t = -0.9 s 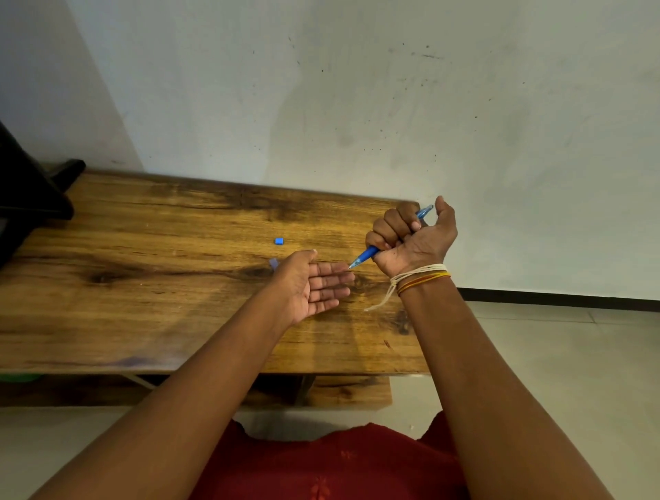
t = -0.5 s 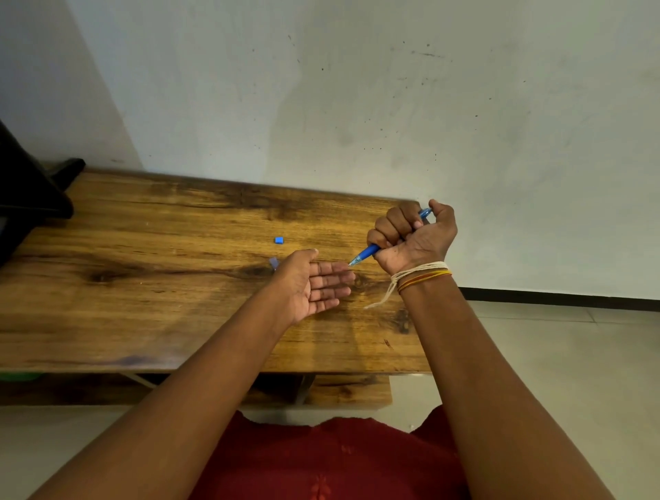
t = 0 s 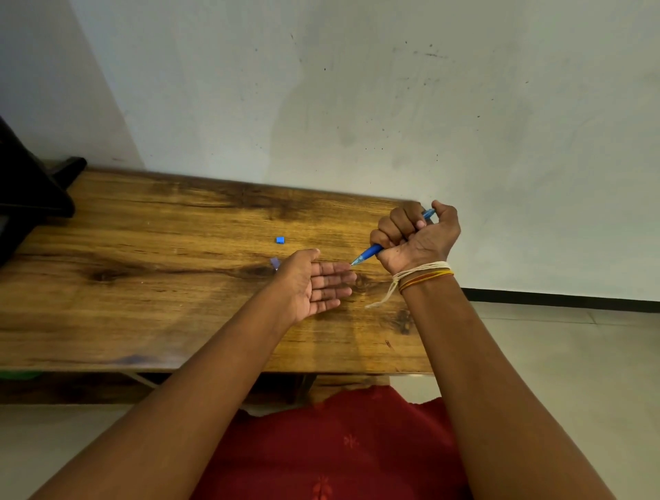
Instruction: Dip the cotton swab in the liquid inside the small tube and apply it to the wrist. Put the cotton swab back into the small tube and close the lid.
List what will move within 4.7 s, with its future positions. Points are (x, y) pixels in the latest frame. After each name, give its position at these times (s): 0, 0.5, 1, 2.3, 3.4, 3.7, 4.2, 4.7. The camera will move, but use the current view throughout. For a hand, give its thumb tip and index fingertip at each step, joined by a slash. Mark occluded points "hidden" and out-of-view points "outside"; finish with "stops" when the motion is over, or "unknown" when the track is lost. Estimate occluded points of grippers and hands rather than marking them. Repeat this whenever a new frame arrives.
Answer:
blue mechanical pencil: (391, 237) (393, 237) (393, 238) (395, 242) (396, 244) (397, 246) (371, 245) (362, 268)
left hand: (318, 254)/(351, 273) (319, 255)/(353, 273) (321, 255)/(353, 273) (324, 256)/(356, 276) (326, 248)/(356, 272) (324, 248)/(356, 273) (312, 250)/(331, 260) (289, 260)/(275, 271)
right hand: (430, 203)/(420, 228) (430, 202)/(421, 229) (429, 203)/(422, 229) (431, 208)/(421, 230) (431, 216)/(423, 235) (435, 219)/(420, 237) (372, 230)/(372, 229) (349, 248)/(361, 255)

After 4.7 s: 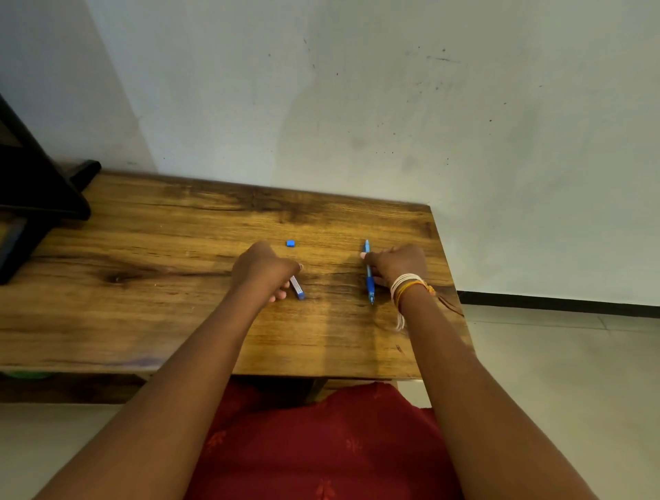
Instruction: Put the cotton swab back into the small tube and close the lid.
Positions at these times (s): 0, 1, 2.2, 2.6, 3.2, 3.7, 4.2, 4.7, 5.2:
blue mechanical pencil: (369, 271) (335, 254) (335, 254) (335, 254) (335, 254) (335, 254) (335, 254) (333, 269) (301, 251)
small clear tube: (295, 285) (254, 271) (196, 246) (145, 237) (141, 236) (137, 231) (198, 242) (237, 250) (232, 244)
small blue cap: (291, 243) (291, 243) (279, 232) (253, 231) (257, 236) (250, 227) (272, 233) (281, 240) (268, 233)
left hand: (298, 263)/(283, 274) (287, 264)/(274, 272) (249, 259)/(259, 247) (223, 254)/(232, 242) (223, 246)/(233, 235) (224, 245)/(231, 235) (271, 255)/(263, 259) (291, 257)/(283, 271) (284, 254)/(270, 264)
right hand: (358, 252)/(369, 259) (314, 252)/(316, 236) (280, 235)/(278, 229) (257, 234)/(253, 228) (263, 240)/(255, 232) (260, 232)/(254, 226) (325, 236)/(329, 240) (333, 273)/(350, 269) (305, 252)/(314, 260)

